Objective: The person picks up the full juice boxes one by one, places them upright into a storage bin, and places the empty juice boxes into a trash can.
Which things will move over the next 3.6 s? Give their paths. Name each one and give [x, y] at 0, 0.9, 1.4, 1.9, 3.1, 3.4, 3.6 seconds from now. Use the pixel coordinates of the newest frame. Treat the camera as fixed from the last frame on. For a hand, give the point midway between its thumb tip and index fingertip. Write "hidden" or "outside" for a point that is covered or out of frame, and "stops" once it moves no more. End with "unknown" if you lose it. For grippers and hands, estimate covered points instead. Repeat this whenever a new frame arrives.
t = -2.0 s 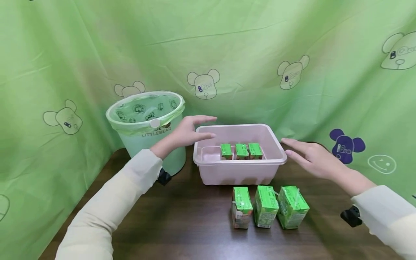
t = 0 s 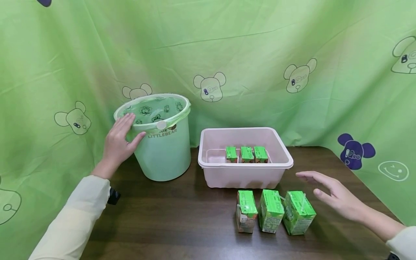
green juice box with straw: [299, 213] [299, 213] [298, 213] [301, 204] [284, 145] [260, 131] hidden
right hand: [315, 180] [308, 203] [305, 204] [310, 195] [297, 136] [272, 123] unknown

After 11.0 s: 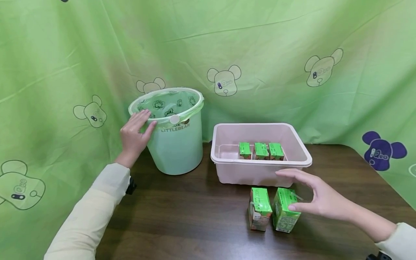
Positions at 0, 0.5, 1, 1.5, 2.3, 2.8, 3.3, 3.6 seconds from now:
green juice box with straw: [286, 210] [286, 210] [286, 211] [286, 208] [286, 183] [272, 163] [248, 136] hidden
right hand: [293, 190] [292, 203] [290, 205] [290, 201] [294, 177] [281, 157] [257, 129] unknown

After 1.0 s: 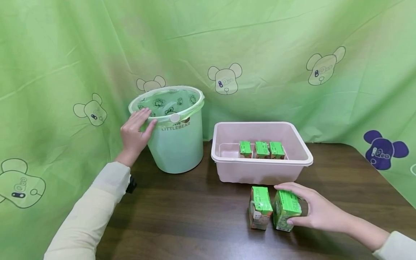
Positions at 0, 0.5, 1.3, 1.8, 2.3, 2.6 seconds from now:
green juice box with straw: [287, 210] [287, 208] [287, 182] [273, 163] [249, 136] hidden
right hand: [291, 205] [291, 201] [295, 176] [282, 157] [258, 128] unknown

